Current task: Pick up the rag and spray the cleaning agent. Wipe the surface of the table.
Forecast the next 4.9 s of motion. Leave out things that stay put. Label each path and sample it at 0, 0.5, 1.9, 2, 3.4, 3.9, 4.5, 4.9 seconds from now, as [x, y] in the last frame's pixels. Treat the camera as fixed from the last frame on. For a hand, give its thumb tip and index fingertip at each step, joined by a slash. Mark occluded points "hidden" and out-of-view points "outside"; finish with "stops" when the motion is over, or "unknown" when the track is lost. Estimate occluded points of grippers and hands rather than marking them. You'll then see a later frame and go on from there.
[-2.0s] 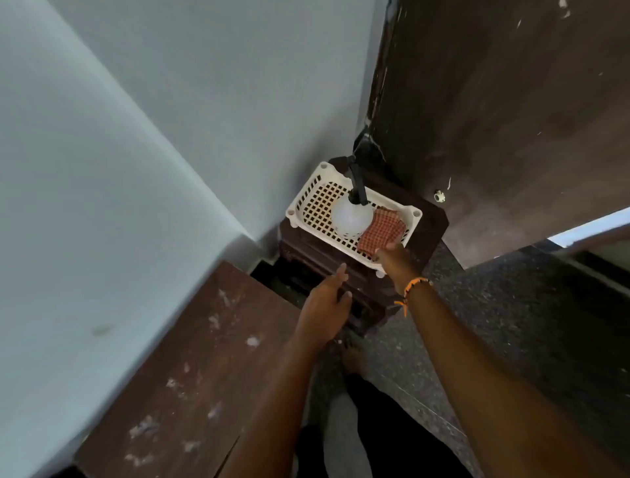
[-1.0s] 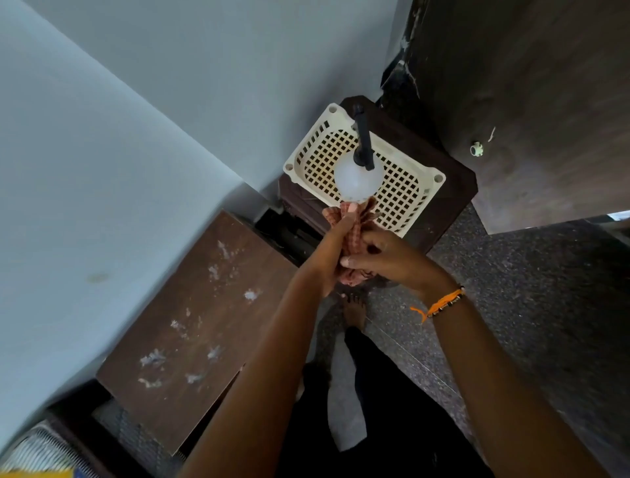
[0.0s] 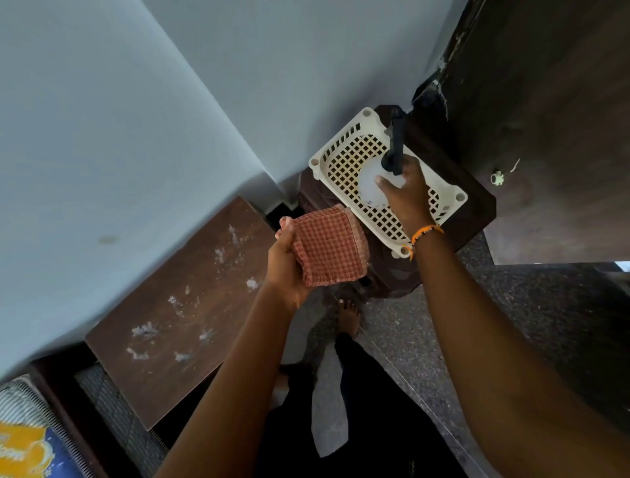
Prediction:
red checkered rag: [329, 246] [303, 210] [243, 179] [241, 177] [270, 213] [212, 330] [128, 379] [152, 381]
white spray bottle with black nozzle: [383, 175] [382, 167] [318, 249] [321, 254] [362, 160] [362, 160] hidden hidden
left hand: [291, 222]/[322, 225] [288, 210]/[300, 192] [223, 181]/[243, 158] [222, 179]/[239, 155] [253, 213]/[257, 203] [188, 332]/[202, 327] [150, 445]/[157, 437] [147, 438]/[138, 425]
right hand: [376, 180]/[388, 165] [376, 127]/[385, 120] [272, 205]/[276, 208] [270, 205]/[273, 206] [346, 185]/[357, 175] [212, 319]/[211, 316] [142, 390]/[115, 388] [144, 397]/[137, 377]

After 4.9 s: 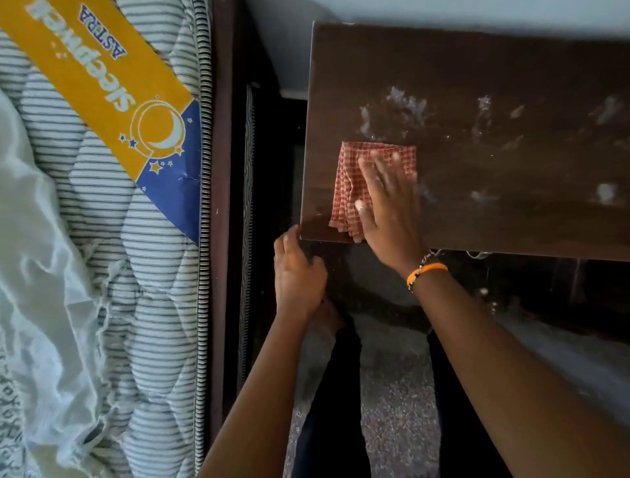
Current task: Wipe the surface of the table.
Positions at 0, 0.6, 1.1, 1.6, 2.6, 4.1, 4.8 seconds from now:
red checkered rag: [372, 187] [361, 211] [351, 219] [443, 145] [412, 69] [495, 189] [431, 218]
left hand: [315, 255]/[301, 223] [303, 258]/[294, 225] [308, 255]/[298, 219] [347, 226]/[320, 170] [382, 232]/[384, 181] [388, 270]/[396, 218] [389, 263]/[402, 221]
right hand: [362, 200]/[364, 162] [336, 240]/[332, 199] [322, 236]/[325, 201] [414, 150]/[426, 113] [385, 78]/[390, 33] [462, 201]/[468, 163] [400, 233]/[401, 200]

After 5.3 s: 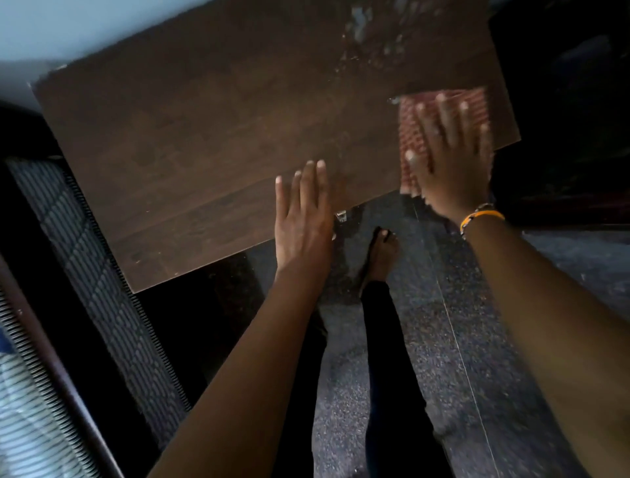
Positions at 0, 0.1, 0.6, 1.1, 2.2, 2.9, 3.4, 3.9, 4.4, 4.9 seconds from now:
red checkered rag: [445, 140] [473, 130] [368, 153] [470, 135] [379, 78] outside [500, 102] [373, 123] [421, 140] [267, 21]
left hand: [321, 231]/[311, 168] [325, 213]/[319, 149] [334, 214]/[308, 146] [355, 207]/[332, 133] [352, 211]/[315, 133] [368, 223]/[343, 151] [369, 220]/[344, 145] [365, 226]/[315, 168] [341, 223]/[292, 161] [345, 218]/[311, 149]
right hand: [412, 153]/[421, 109] [436, 137]/[460, 95] [336, 179]/[328, 137] [428, 144]/[453, 104] [345, 103]/[337, 59] outside [463, 119]/[470, 75] [346, 159]/[329, 119] [382, 156]/[392, 116] [242, 70]/[220, 21]

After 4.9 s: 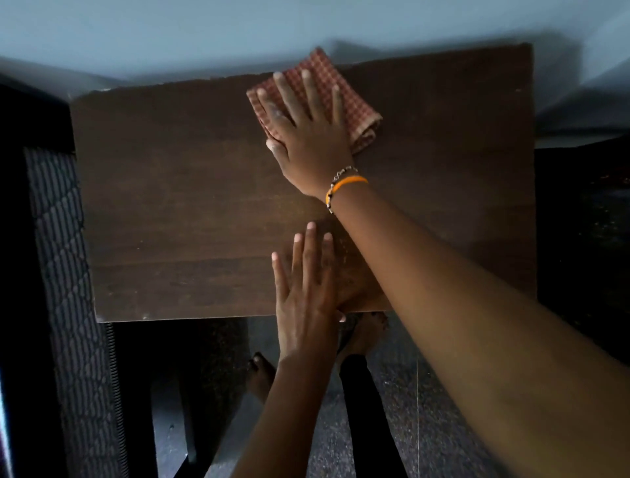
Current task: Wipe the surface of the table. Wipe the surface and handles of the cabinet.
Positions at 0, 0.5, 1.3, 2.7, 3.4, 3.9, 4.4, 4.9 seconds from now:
red checkered rag: [313, 106] [440, 82] [436, 250] [223, 309] [198, 315] [151, 315] [205, 288] [175, 297]
left hand: [330, 315]/[317, 240] [355, 319]/[357, 223] [309, 356]/[285, 295] [170, 379]/[123, 343] [163, 357]/[123, 322] [149, 330]/[137, 301] [151, 312]/[151, 286] [164, 311]/[163, 289]
right hand: [273, 143]/[266, 94] [395, 101]/[403, 49] [385, 250]/[407, 211] [223, 337]/[193, 302] [199, 317]/[169, 309] [154, 317]/[120, 317] [218, 294]/[183, 298] [181, 294]/[141, 302]

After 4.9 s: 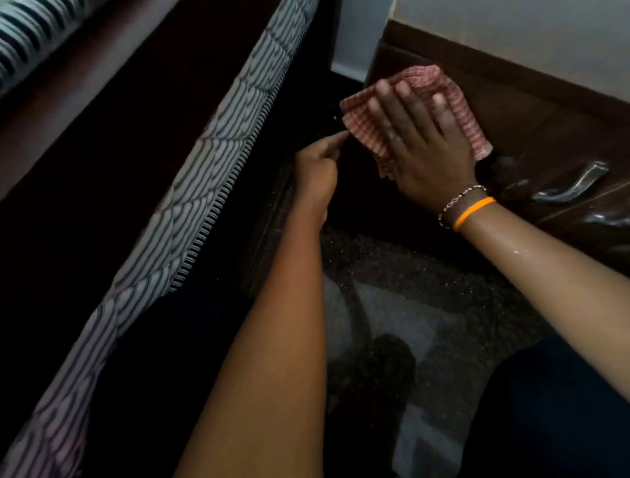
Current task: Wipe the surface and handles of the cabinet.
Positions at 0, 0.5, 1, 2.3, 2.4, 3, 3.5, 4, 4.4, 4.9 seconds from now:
red checkered rag: [415, 118] hidden hidden [439, 216] [452, 194] [507, 182] [443, 247] [582, 194] [505, 222] [537, 201]
left hand: [331, 168]/[345, 139] [316, 203]/[317, 191] [324, 219]/[327, 194] [364, 218]/[355, 186] [372, 206]/[362, 162] [419, 213]/[459, 160] [408, 210]/[451, 164] [414, 224]/[451, 166] [415, 224]/[449, 166] [456, 228]/[479, 175]

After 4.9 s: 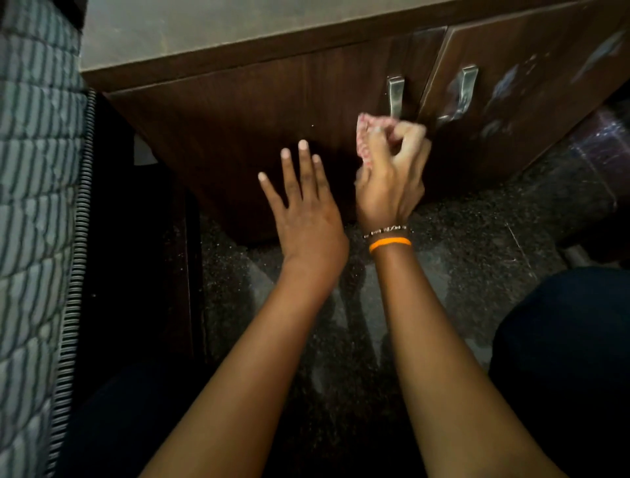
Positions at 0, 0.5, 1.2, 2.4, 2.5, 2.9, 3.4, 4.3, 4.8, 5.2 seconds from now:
red checkered rag: [376, 138] [349, 155] [364, 206] [351, 194] [371, 197] [388, 212] [422, 98] [475, 89] [463, 117] [425, 109]
left hand: [326, 203]/[311, 145] [303, 199]/[308, 145] [306, 206]/[307, 148] [302, 266]/[288, 214] [299, 273]/[288, 219] [333, 218]/[341, 150] [365, 170]/[390, 101] [372, 179]/[397, 91] [372, 172]/[396, 91] [384, 154]/[394, 92]
right hand: [368, 152]/[367, 126] [366, 125]/[370, 134] [389, 176]/[387, 184] [338, 222]/[339, 219] [352, 226]/[355, 225] [402, 208]/[404, 192] [394, 128]/[407, 97] [467, 99]/[478, 86] [448, 126]/[464, 109] [421, 122]/[441, 105]

